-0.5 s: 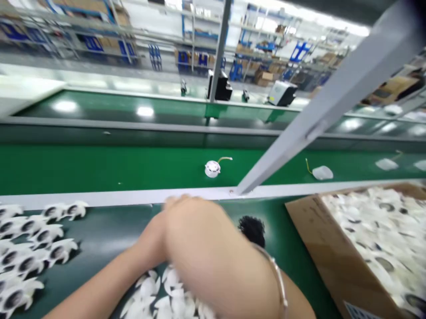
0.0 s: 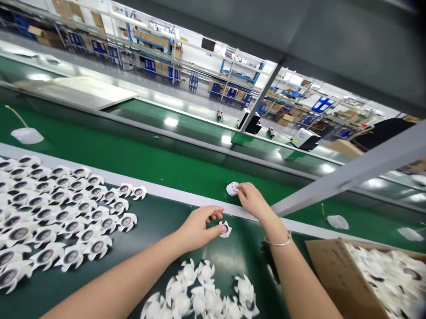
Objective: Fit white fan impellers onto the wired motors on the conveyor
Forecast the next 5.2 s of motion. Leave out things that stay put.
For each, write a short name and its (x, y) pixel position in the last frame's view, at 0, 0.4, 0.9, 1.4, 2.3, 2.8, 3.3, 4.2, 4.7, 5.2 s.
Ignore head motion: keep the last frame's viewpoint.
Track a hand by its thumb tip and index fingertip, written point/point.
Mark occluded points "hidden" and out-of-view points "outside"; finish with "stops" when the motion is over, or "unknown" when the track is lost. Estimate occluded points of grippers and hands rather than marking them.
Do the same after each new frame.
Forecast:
white wired motor: (232, 189) (233, 197) (226, 223) (224, 224) (233, 196) stops
white fan impeller: hidden hidden hidden hidden (215, 246) (217, 238) (218, 230) stops
white wired motor: (337, 222) (337, 222) (337, 222) (337, 222) (337, 222) (337, 222) (337, 222) hidden hidden (239, 231)
left hand: (223, 230)/(225, 212) (220, 220)/(220, 209) (224, 223)/(225, 222) (225, 221)/(223, 223) (218, 257)/(222, 252) (219, 240)/(227, 241) (221, 240)/(225, 222) (220, 242)/(222, 225) (219, 241)/(225, 222) (217, 216)/(219, 207)
right hand: (237, 193)/(235, 188) (234, 204)/(235, 200) (229, 231)/(228, 230) (229, 231)/(227, 230) (270, 267)/(267, 266) (265, 269)/(263, 271) (236, 239)/(236, 243) (273, 230)/(276, 235) (290, 213)/(298, 207) (240, 243)/(244, 234)

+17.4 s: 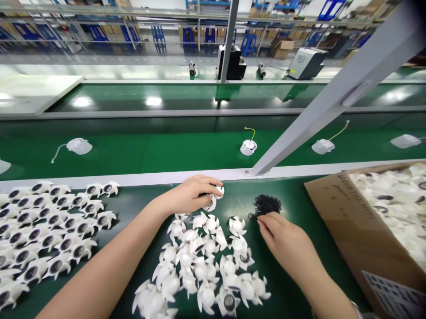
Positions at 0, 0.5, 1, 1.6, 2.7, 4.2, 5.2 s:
white fan impeller: (218, 191) (215, 194) (215, 201) (218, 198) (217, 194) (214, 193) hidden
white fan impeller: (210, 203) (206, 210) (206, 210) (206, 210) (206, 210) (206, 210) (208, 191)
white wired motor: (248, 147) (248, 147) (248, 147) (248, 147) (248, 147) (206, 188) (193, 156)
left hand: (209, 195)/(223, 197) (210, 194)/(220, 191) (211, 187)/(209, 193) (216, 198)/(220, 195) (216, 198)/(220, 192) (212, 186)/(212, 171) (209, 189)/(213, 185)
right hand: (263, 221)/(260, 221) (258, 213)/(260, 219) (231, 193)/(232, 197) (231, 197)/(232, 201) (222, 199)/(219, 194) (220, 196)/(217, 194) (257, 215)/(254, 215)

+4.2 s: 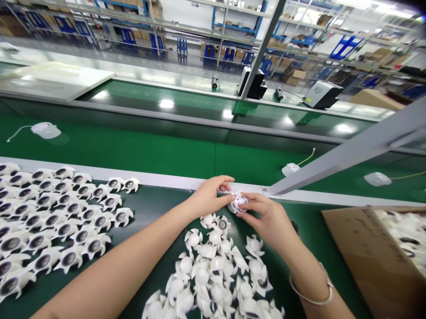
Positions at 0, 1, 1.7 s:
white fan impeller: (222, 225) (228, 203) (230, 205)
white wired motor: (240, 202) (226, 167) (226, 167)
left hand: (234, 198)/(234, 184) (231, 202)/(234, 198) (225, 212)/(239, 199)
right hand: (241, 211)/(238, 208) (277, 237)/(272, 236) (246, 214)/(244, 218)

